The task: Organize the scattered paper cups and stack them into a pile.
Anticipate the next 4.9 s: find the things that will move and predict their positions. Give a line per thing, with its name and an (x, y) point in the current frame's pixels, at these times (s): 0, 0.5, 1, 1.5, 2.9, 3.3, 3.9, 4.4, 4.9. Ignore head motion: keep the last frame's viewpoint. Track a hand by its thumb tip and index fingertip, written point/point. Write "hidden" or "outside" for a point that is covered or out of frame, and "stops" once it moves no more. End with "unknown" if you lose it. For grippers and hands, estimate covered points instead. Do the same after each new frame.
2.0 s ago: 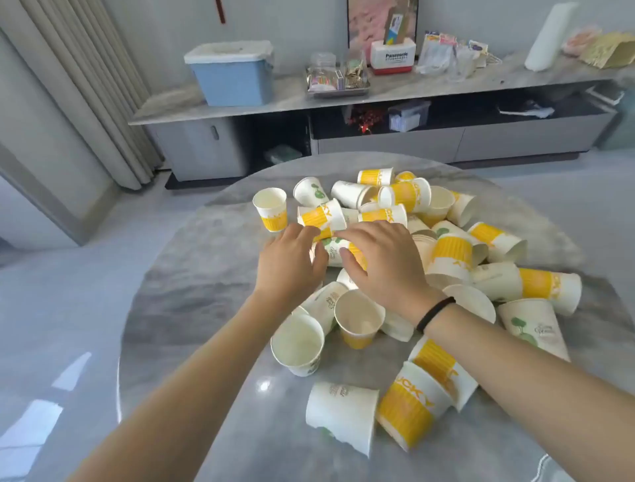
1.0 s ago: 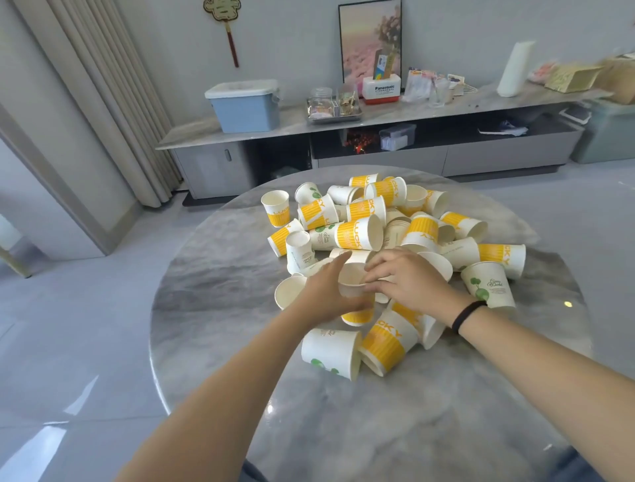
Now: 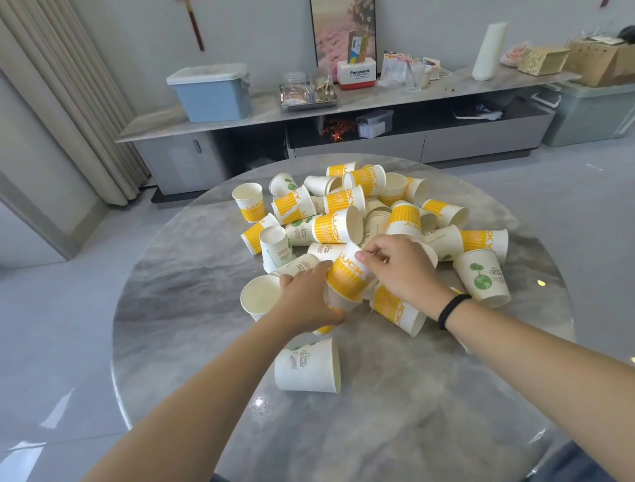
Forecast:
yellow and white paper cup: (327, 311) (332, 258) (334, 274) (340, 295) stops
yellow and white paper cup: (348, 275) (334, 245) (333, 254) hidden hidden hidden hidden hidden hidden
yellow and white paper cup: (337, 227) (335, 225) (340, 218) (339, 272) (337, 264) hidden hidden hidden hidden
yellow and white paper cup: (425, 256) (425, 256) (425, 256) (425, 256) (400, 241) (335, 260) (346, 262) stops
yellow and white paper cup: (404, 221) (404, 221) (404, 221) (404, 221) (404, 221) (404, 221) (398, 242) (400, 238) (400, 233)
left hand: (349, 310)/(333, 260) (345, 256)/(327, 216) (349, 265)/(316, 232) (364, 297)/(314, 240) (351, 279)/(328, 249) (341, 293)/(303, 236) (341, 244)/(350, 228) (380, 233)/(383, 227) (350, 214)/(352, 178)
right hand: (356, 250)/(363, 262) (344, 212)/(343, 217) (351, 190)/(357, 203) (361, 280)/(350, 265) (404, 220)/(400, 213) (343, 263)/(337, 266) (398, 244)/(390, 234) (408, 240)/(405, 240) (415, 216)/(418, 216)

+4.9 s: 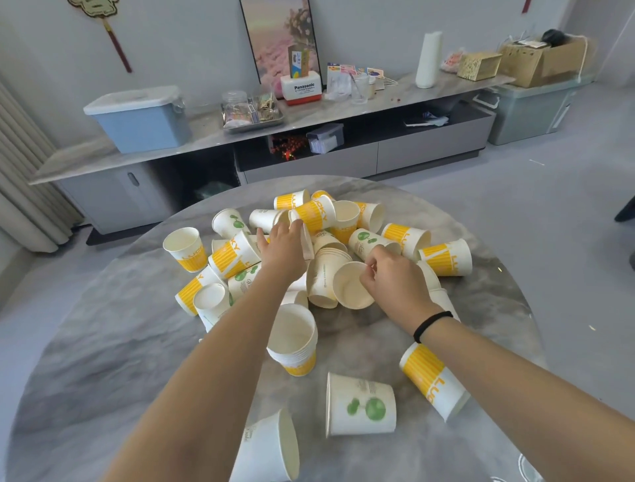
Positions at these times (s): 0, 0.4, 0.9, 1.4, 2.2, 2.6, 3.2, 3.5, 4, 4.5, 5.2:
yellow and white paper cup: (353, 284) (341, 283) (316, 292) (287, 321) (298, 362) (298, 362) hidden hidden hidden hidden hidden
yellow and white paper cup: (298, 241) (302, 233) (273, 308) (289, 336) hidden hidden hidden hidden hidden hidden hidden
yellow and white paper cup: (435, 381) (435, 381) (435, 381) (435, 381) (435, 381) (430, 385) (318, 297) (298, 317) (292, 328) stops
white paper cup with green print: (268, 449) (268, 449) (268, 449) (268, 449) (268, 449) (268, 449) (268, 449) (268, 449) (268, 449) (271, 454) (266, 430)
white paper cup with green print: (360, 405) (360, 405) (360, 405) (360, 405) (360, 405) (360, 405) (360, 405) (360, 405) (360, 405) outside (343, 451)
left hand: (300, 257)/(298, 216) (320, 248)/(284, 205) (296, 324)/(253, 276) (320, 352)/(264, 293) (331, 353)/(301, 293) (390, 366)/(389, 331) (350, 315)/(309, 251) (317, 322)/(292, 262) (313, 429)/(294, 385) outside/(286, 407) (281, 432)/(264, 404)
right hand: (368, 260)/(372, 258) (366, 257)/(365, 249) (355, 241)/(352, 233) (326, 266)/(322, 258) (362, 320)/(363, 304) (407, 399)/(405, 350) (329, 268)/(320, 285) (319, 307)/(313, 316) outside/(347, 476) outside outside/(345, 453)

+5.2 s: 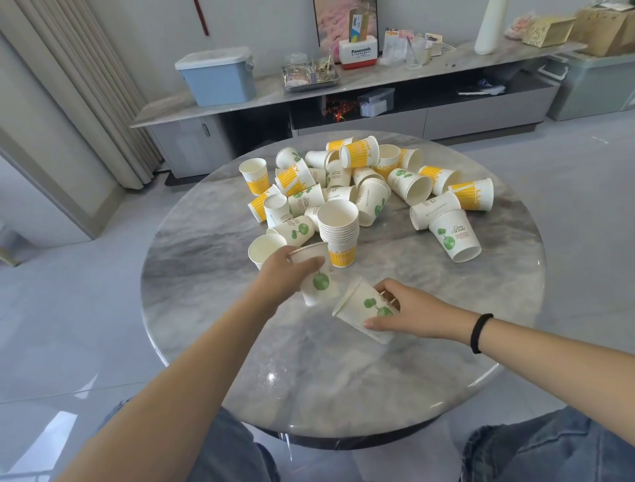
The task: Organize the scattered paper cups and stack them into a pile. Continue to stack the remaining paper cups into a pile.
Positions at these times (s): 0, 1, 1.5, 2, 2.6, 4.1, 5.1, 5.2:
white paper cup with green print: (315, 273) (290, 262) hidden hidden hidden hidden hidden hidden
white paper cup with green print: (365, 310) (314, 268) (322, 264) (303, 264) (303, 254) (470, 267) (498, 241) (498, 241)
white paper cup with green print: (266, 250) (284, 267) hidden hidden hidden hidden hidden hidden
white paper cup with green print: (293, 232) (293, 232) (291, 232) (292, 264) hidden hidden hidden hidden
left hand: (328, 259)/(315, 255) (284, 256)/(298, 258) (288, 238)/(289, 248) (291, 234)/(301, 245) (291, 213)/(270, 203) (428, 225)/(436, 216) (458, 203)/(468, 191) (447, 215)/(451, 200)
right hand: (361, 324)/(367, 295) (309, 280)/(318, 253) (322, 276)/(331, 256) (300, 277)/(311, 256) (304, 257)/(320, 250) (456, 276)/(468, 269) (486, 257)/(505, 234) (487, 257)/(508, 232)

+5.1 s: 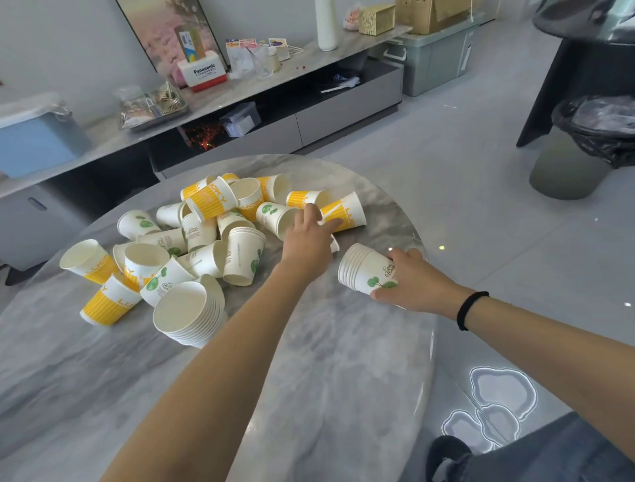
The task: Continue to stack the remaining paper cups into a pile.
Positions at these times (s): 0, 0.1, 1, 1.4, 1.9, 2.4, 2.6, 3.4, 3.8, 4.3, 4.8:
white paper cup with green print: (375, 274) (376, 274) (301, 284) (279, 286) stops
white paper cup with green print: (325, 241) (321, 242) (289, 245) (279, 263) (279, 263) hidden hidden hidden hidden hidden hidden
white paper cup with green print: (243, 255) (243, 255) (243, 255) (243, 257) (242, 259) (238, 216) (254, 228) (251, 260) hidden hidden hidden
white paper cup with green print: (277, 219) (277, 219) (277, 219) (277, 219) (273, 218) (275, 153) (262, 153) (251, 223) (253, 243) (258, 244) (258, 244)
left hand: (329, 236)/(336, 216) (324, 249)/(324, 230) (301, 241)/(287, 257) (257, 217)/(255, 223) (256, 237)/(255, 228) (237, 206)/(241, 206) (254, 230)/(261, 231) (246, 261)/(236, 264) (249, 268)/(236, 225) (196, 235)/(217, 217) (226, 239)/(213, 235)
right hand: (372, 292)/(385, 255) (373, 291)/(387, 252) (291, 288)/(295, 255) (313, 250)/(297, 237) (273, 212)/(269, 213) (287, 143)/(275, 117) (275, 139)/(260, 107) (252, 223)/(239, 214) (243, 255)/(233, 250) (222, 219)/(227, 219) (228, 217)/(228, 213)

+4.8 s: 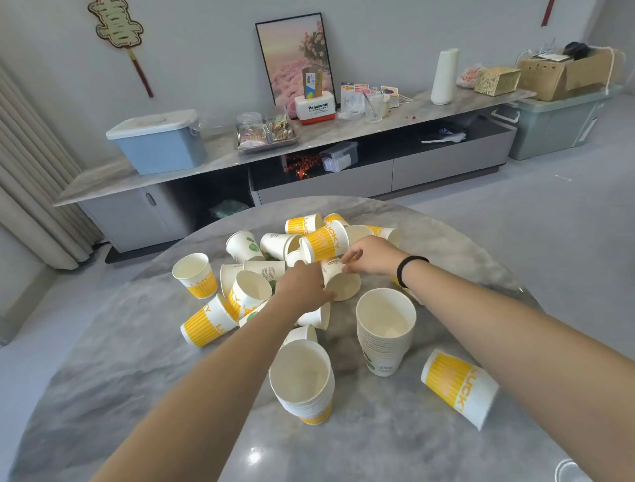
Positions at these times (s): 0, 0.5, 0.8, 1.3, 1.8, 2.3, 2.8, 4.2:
white paper cup with green print: (316, 314) (319, 305) (318, 301) (328, 267) (396, 311) (400, 320) hidden hidden
white paper cup with green print: (341, 279) (341, 279) (355, 275) (380, 226) (429, 217) (417, 235) (381, 284) (392, 298)
left hand: (334, 291)/(319, 280) (313, 277)/(311, 276) (316, 272)/(314, 272) (310, 225)/(311, 230) (359, 254)/(357, 281) (367, 283)/(363, 309) (341, 255)/(360, 285) (238, 296)/(254, 277)
right hand: (341, 268)/(340, 261) (348, 258)/(349, 262) (359, 255)/(359, 256) (407, 204)/(400, 208) (485, 206)/(463, 218) (460, 213)/(448, 224) (413, 255)/(436, 271) (273, 302)/(290, 305)

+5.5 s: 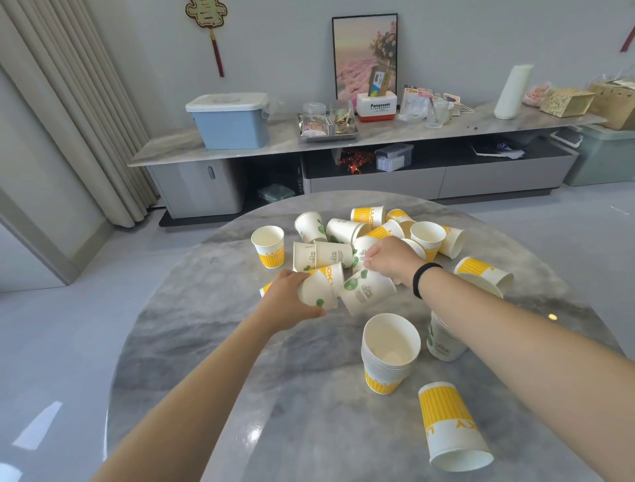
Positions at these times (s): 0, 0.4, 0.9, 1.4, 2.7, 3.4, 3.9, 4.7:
white paper cup with green print: (317, 290) (328, 283) (285, 256) (275, 261) (281, 245) (270, 252) (275, 253) (302, 249)
white paper cup with green print: (367, 290) (345, 275) hidden hidden hidden hidden hidden hidden
white paper cup with green print: (332, 255) (332, 255) (325, 252) (310, 255) (296, 229) hidden hidden hidden
white paper cup with green print: (311, 228) (311, 228) (311, 228) (311, 228) hidden (307, 227) (304, 207) (315, 235)
left hand: (326, 311)/(311, 274) (338, 301)/(322, 263) (297, 266)/(276, 241) (287, 270)/(268, 246) (298, 254)/(273, 231) (286, 258)/(263, 236) (291, 260)/(267, 237) (319, 254)/(294, 239)
right hand: (367, 259)/(370, 257) (340, 258)/(331, 256) (316, 246)/(307, 232) (314, 266)/(298, 232) (292, 216)/(291, 222) (297, 236)/(299, 220) (296, 213)/(306, 187) (326, 216)/(326, 229)

